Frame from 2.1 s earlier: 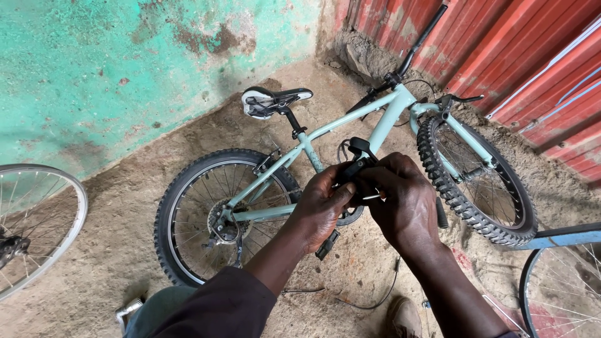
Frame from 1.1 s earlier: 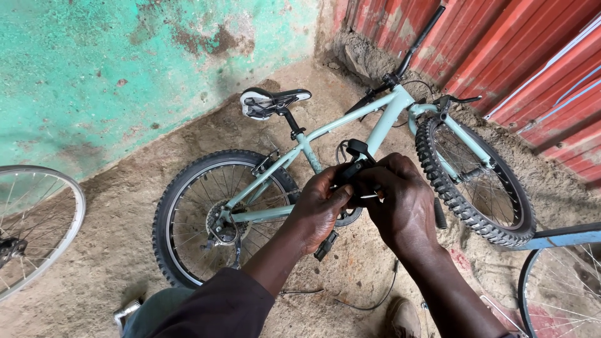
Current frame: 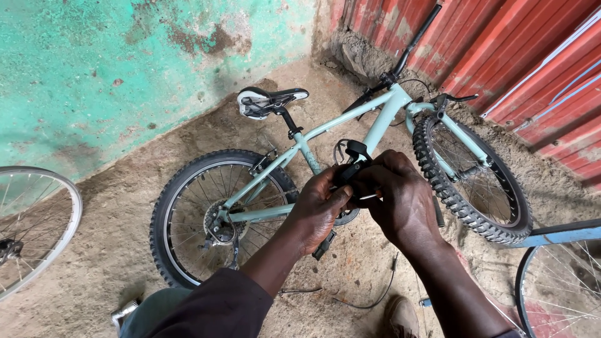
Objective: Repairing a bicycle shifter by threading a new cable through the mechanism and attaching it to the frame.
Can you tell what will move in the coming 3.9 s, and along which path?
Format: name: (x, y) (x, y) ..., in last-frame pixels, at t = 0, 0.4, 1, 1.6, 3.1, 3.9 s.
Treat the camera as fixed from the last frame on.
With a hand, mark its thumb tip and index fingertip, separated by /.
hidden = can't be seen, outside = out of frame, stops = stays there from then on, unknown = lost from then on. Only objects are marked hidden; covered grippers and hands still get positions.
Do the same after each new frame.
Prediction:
black bicycle shifter with brake lever: (350, 173) (350, 171) (348, 172) (348, 172) (332, 172) (331, 179)
small red-handled screwdriver: (377, 195) (375, 198) (378, 194) (374, 200) (377, 168) (352, 176)
left hand: (347, 188)/(353, 172) (345, 187)/(351, 170) (347, 186)/(352, 169) (348, 186)/(353, 168) (312, 176)/(324, 165) (309, 178)/(316, 166)
right hand: (364, 197)/(361, 185) (359, 194)/(358, 185) (351, 192)/(354, 187) (359, 198)/(357, 188) (378, 176)/(379, 150) (364, 183)/(364, 180)

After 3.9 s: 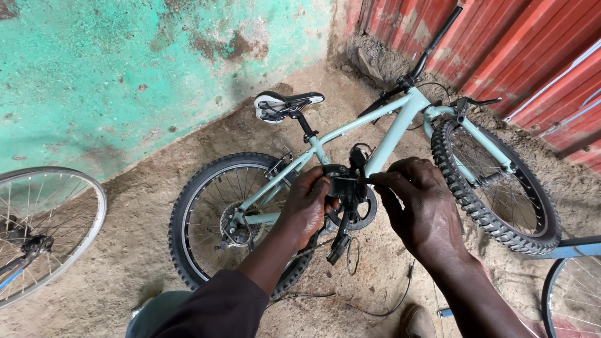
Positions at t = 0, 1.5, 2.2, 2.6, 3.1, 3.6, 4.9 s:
right hand: (378, 187)/(379, 184) (378, 190)/(376, 187) (383, 195)/(380, 189) (385, 197)/(380, 193) (382, 198)/(382, 193) (381, 198)/(380, 189) (372, 201)/(372, 186)

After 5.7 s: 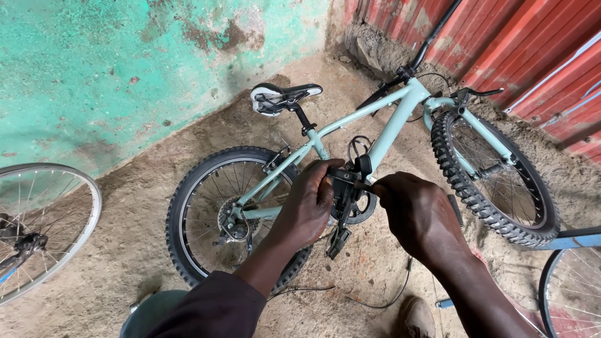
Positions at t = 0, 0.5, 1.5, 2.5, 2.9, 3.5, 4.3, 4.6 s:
small red-handled screwdriver: (363, 186) (359, 187) (362, 194) (367, 196) (367, 185) (378, 185) (379, 192) (376, 182)
left hand: (323, 183)/(340, 163) (328, 185)/(342, 170) (342, 183)/(348, 176) (337, 189)/(339, 170) (331, 176)/(323, 167) (334, 179)/(329, 172) (342, 180)/(346, 183) (335, 181)/(343, 179)
right hand: (381, 195)/(376, 193) (371, 206)/(372, 201) (377, 207)/(372, 203) (373, 207)/(379, 196) (373, 193)/(382, 193) (359, 194)/(362, 196) (360, 188)/(362, 202) (365, 181)/(369, 189)

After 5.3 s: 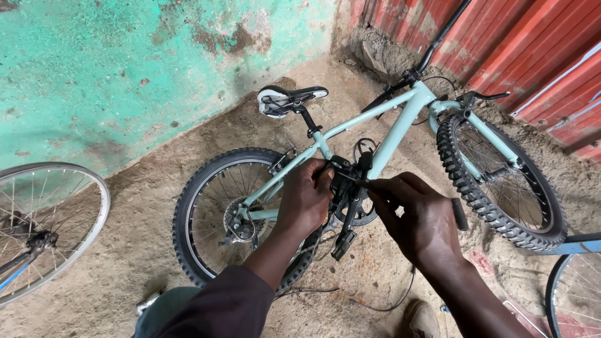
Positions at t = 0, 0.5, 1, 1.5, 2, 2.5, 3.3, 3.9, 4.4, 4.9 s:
left hand: (330, 173)/(334, 171) (330, 174)/(335, 173) (331, 174)/(336, 174) (333, 175)/(337, 173) (333, 176)/(338, 174) (334, 174)/(340, 172) (330, 187)/(335, 170) (334, 182)/(340, 172) (334, 184)/(341, 173) (340, 177)/(345, 174)
right hand: (372, 196)/(371, 193) (371, 195)/(370, 187) (371, 191)/(365, 186) (372, 192)/(368, 187) (372, 195)/(369, 190) (372, 190)/(376, 196) (375, 197)/(374, 197) (375, 200)/(378, 195) (372, 205)/(373, 204) (380, 195)/(374, 205)

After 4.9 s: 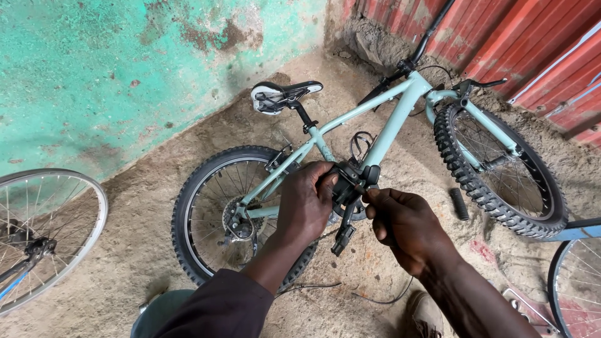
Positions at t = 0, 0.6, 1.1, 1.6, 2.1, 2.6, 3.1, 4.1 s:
black bicycle shifter with brake lever: (349, 180) (346, 183) (345, 183) (346, 182) (346, 183) (348, 182) (345, 181) (334, 166)
left hand: (333, 174)/(338, 170) (328, 178)/(331, 175) (326, 181)/(330, 175) (326, 180)/(331, 174) (329, 174)/(335, 173) (330, 173)/(335, 172) (329, 173)/(335, 172) (313, 163)/(318, 160)
right hand: (374, 190)/(368, 200) (364, 199)/(364, 191) (359, 197)/(365, 197) (366, 198)/(362, 199) (365, 199)/(361, 197) (364, 193)/(360, 201) (361, 199)/(364, 199) (369, 199)/(367, 195)

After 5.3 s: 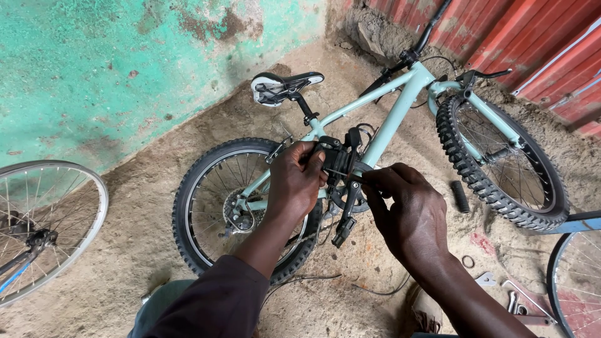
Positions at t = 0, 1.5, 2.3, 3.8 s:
right hand: (367, 191)/(366, 187) (368, 188)/(371, 183) (364, 189)/(368, 181) (371, 183)/(375, 179)

